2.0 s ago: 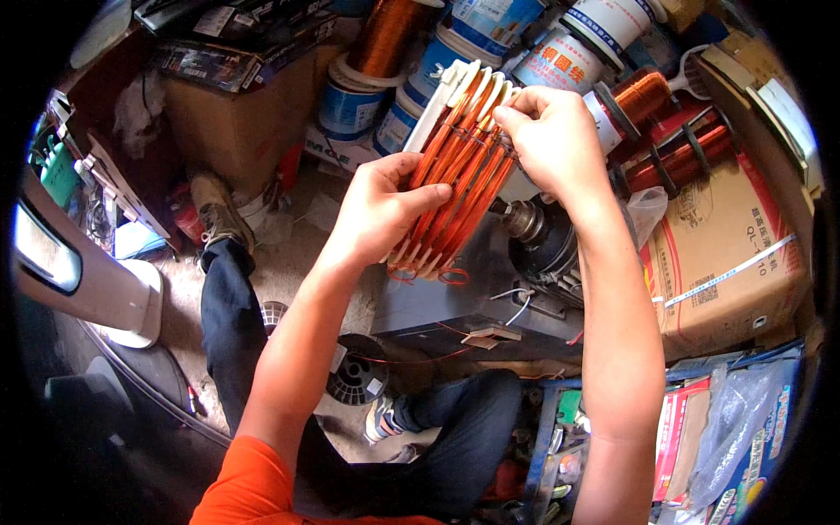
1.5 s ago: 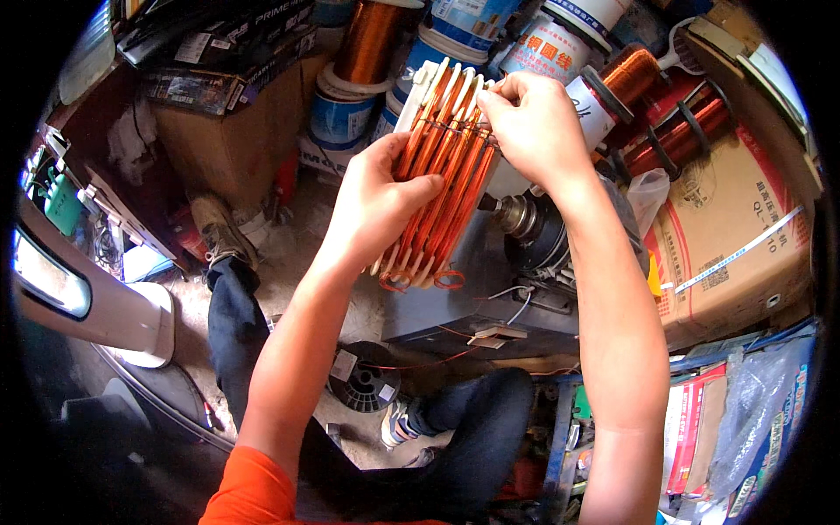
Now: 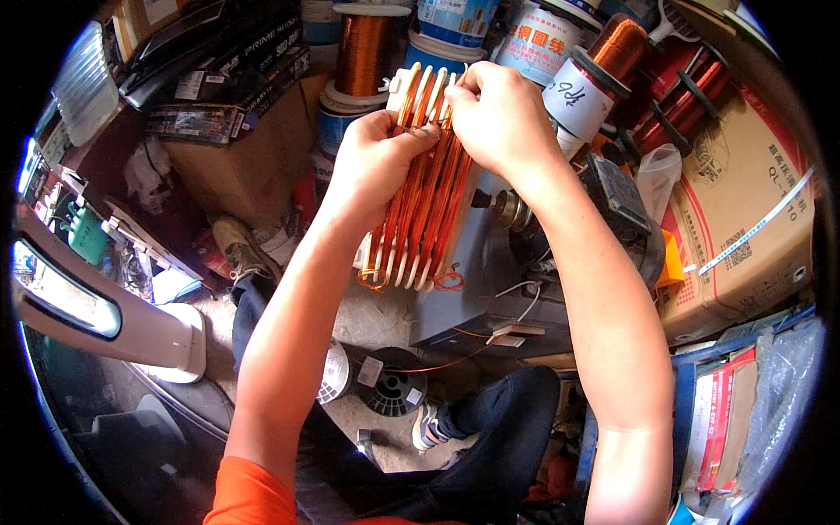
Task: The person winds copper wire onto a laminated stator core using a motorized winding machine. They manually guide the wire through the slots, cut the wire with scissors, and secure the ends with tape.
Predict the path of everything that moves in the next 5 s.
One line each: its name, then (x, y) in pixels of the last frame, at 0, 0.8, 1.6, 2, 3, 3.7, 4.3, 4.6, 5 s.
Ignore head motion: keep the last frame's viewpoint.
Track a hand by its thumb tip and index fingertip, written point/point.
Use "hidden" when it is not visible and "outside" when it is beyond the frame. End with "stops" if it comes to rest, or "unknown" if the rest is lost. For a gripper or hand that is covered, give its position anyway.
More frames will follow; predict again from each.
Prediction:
white slotted winding form with copper coils: (423, 184) (422, 179) (427, 175) (427, 177) (426, 207) (433, 204) (443, 162) (441, 164) (447, 157)
left hand: (433, 125)/(432, 126) (431, 130)/(436, 130) (438, 132)/(441, 131) (441, 131)/(442, 131) (418, 292)/(382, 191) (427, 259)/(387, 169) (442, 178)/(400, 119) (449, 260)/(384, 102) (446, 195)/(404, 95)
right hand: (454, 86)/(465, 97) (480, 109)/(491, 104) (416, 217)/(425, 216) (425, 207)/(419, 221) (525, 285)/(518, 269) (478, 436)/(484, 437) (535, 427)/(542, 427) (678, 372)/(666, 336) (678, 341)/(662, 327)

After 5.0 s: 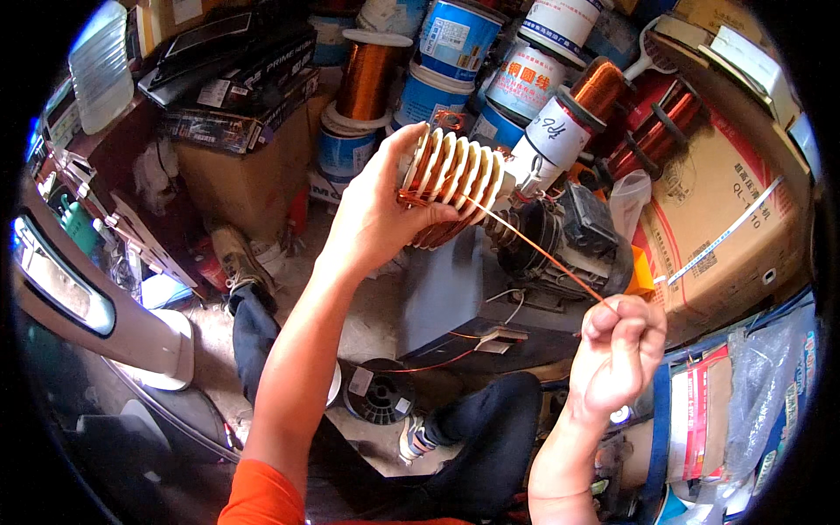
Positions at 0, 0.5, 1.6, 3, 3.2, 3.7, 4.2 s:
white slotted winding form with copper coils: (451, 181) (450, 177) (443, 178) (443, 173) (436, 173) (431, 172) (439, 170)
left hand: (448, 212)/(419, 128) (451, 219)/(416, 114) (461, 249)/(390, 162) (436, 253)/(429, 219) (450, 270)/(449, 251) (443, 245)/(442, 239) (441, 243)/(441, 239)
right hand: (640, 318)/(626, 310) (615, 438)/(608, 433) (603, 454)/(601, 444) (608, 473)/(607, 477) (641, 467)/(634, 470) (810, 214)/(807, 179) (687, 211)/(671, 205)

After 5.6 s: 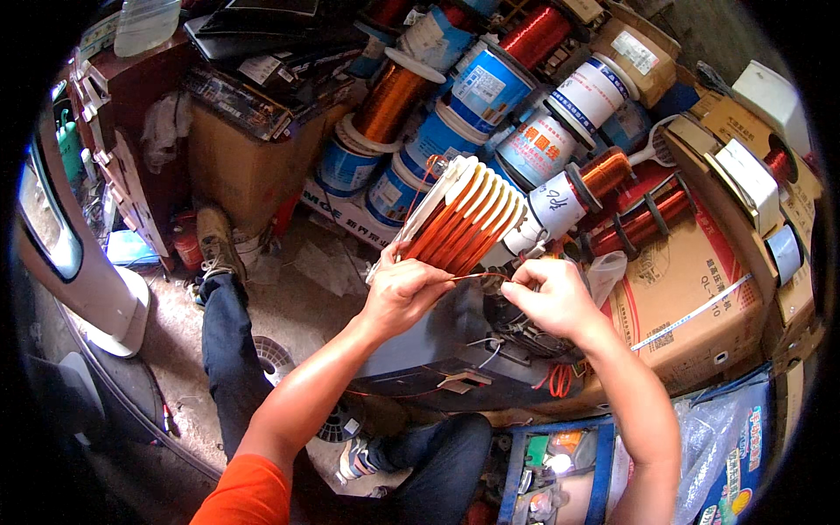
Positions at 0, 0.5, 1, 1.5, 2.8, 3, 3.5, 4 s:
white slotted winding form with copper coils: (459, 219) (459, 218) (460, 224) (457, 224) (457, 235) (441, 230) (422, 221) (395, 213)
white mounting bar with rods: hidden hidden hidden hidden hidden hidden (450, 254) (423, 241)
left hand: (447, 288)/(446, 284) (445, 284)/(449, 267) (440, 273)/(440, 233) (441, 271)/(443, 234) (400, 241)/(406, 221) (390, 239)/(398, 218) (380, 215)/(389, 196) (348, 222)/(350, 205)
right hand: (512, 285)/(515, 278) (505, 231)/(492, 230) (500, 215)/(492, 224) (486, 216)/(492, 208) (568, 293)/(577, 294) (588, 370)/(591, 369) (556, 402)/(559, 404) (541, 383)/(557, 373)

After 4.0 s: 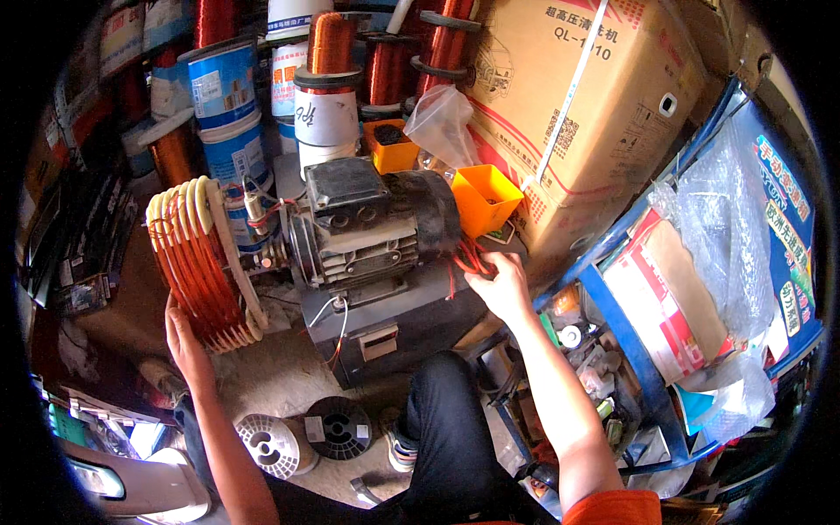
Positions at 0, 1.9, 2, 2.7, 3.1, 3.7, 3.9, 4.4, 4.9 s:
white slotted winding form with copper coils: (199, 265) (202, 267) (205, 266) (228, 251) (238, 270) (239, 271) (235, 264) (233, 266) (219, 263)
white mounting bar with rods: (240, 260) (241, 258) (242, 255) hidden hidden hidden hidden hidden (255, 252)
slim metal wrench: hidden (492, 235) (496, 236) (156, 283) (180, 265) (161, 270) (154, 271) (132, 277) (536, 253)
left hand: (168, 310)/(173, 291) (175, 310)/(179, 293) (177, 309)/(180, 293) (205, 295)/(197, 281) (218, 295)/(225, 287) (218, 298)/(229, 289) (218, 298)/(228, 290) (213, 303)/(227, 299) (201, 277)/(205, 273)
right hand: (470, 279)/(482, 257) (491, 231)/(491, 241) (496, 234)/(495, 244) (158, 260)/(165, 256) (172, 249)/(176, 234) (194, 263)/(192, 252) (203, 260)/(195, 247) (127, 258)/(134, 244) (552, 267)/(551, 270)

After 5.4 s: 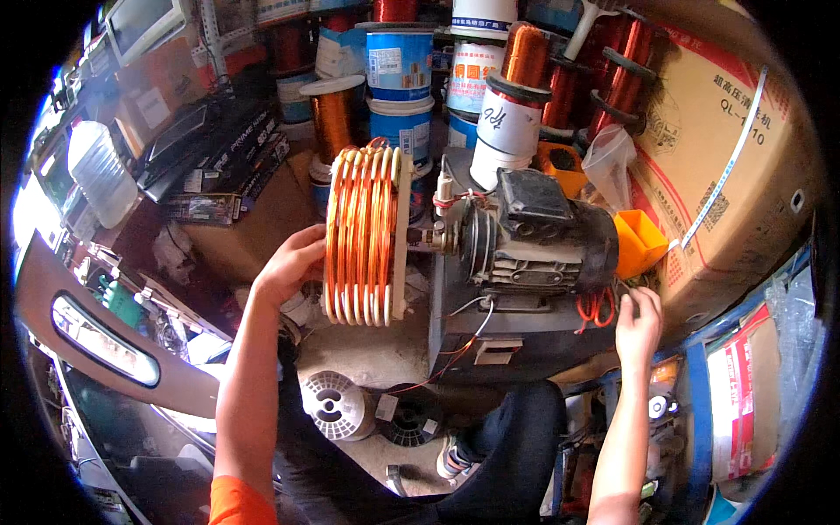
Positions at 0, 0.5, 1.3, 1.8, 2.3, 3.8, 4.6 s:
left hand: (333, 237)/(341, 229) (312, 240)/(325, 224) (333, 234)/(339, 225) (328, 267)/(326, 251) (319, 211)/(328, 196) (320, 241)/(332, 226) (344, 280)/(337, 242)
right hand: (628, 297)/(632, 293) (423, 280)/(429, 265) (435, 257)/(421, 259) (438, 254)/(431, 261) (436, 258)/(426, 267) (439, 259)/(429, 264) (435, 262)/(437, 268)

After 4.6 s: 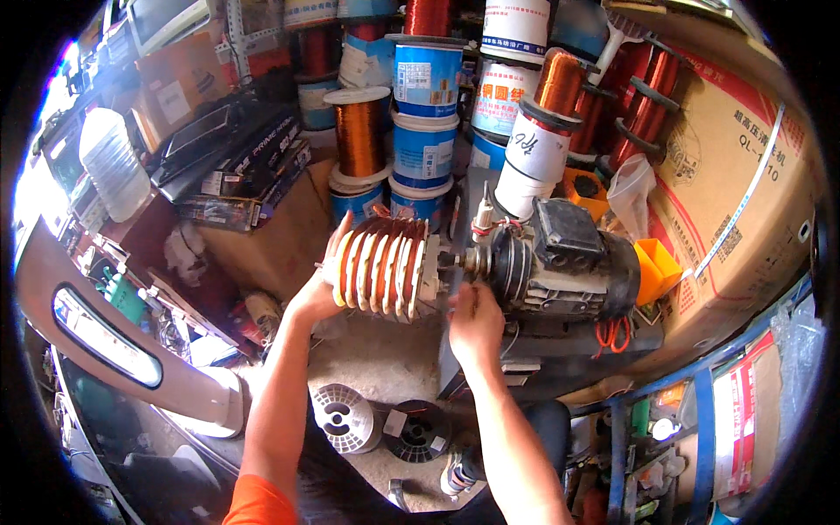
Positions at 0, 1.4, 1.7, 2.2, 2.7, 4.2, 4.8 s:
white slotted winding form with copper coils: (381, 266) (365, 251) (343, 248) (261, 305) (503, 455) (520, 505) (526, 508)
white mounting bar with rods: (429, 268) (383, 261) stops
left hand: (364, 297)/(358, 258) (353, 247)/(353, 215) (328, 240)/(332, 214) (229, 305)/(245, 290) (500, 497)/(479, 399) (504, 460)/(516, 476) (516, 469)/(518, 485)
right hand: (461, 286)/(461, 291) (468, 366)/(470, 361) (489, 404)/(492, 399) (463, 433)/(463, 426) (588, 474)/(521, 403) (547, 502)/(533, 477) (550, 514)/(542, 483)

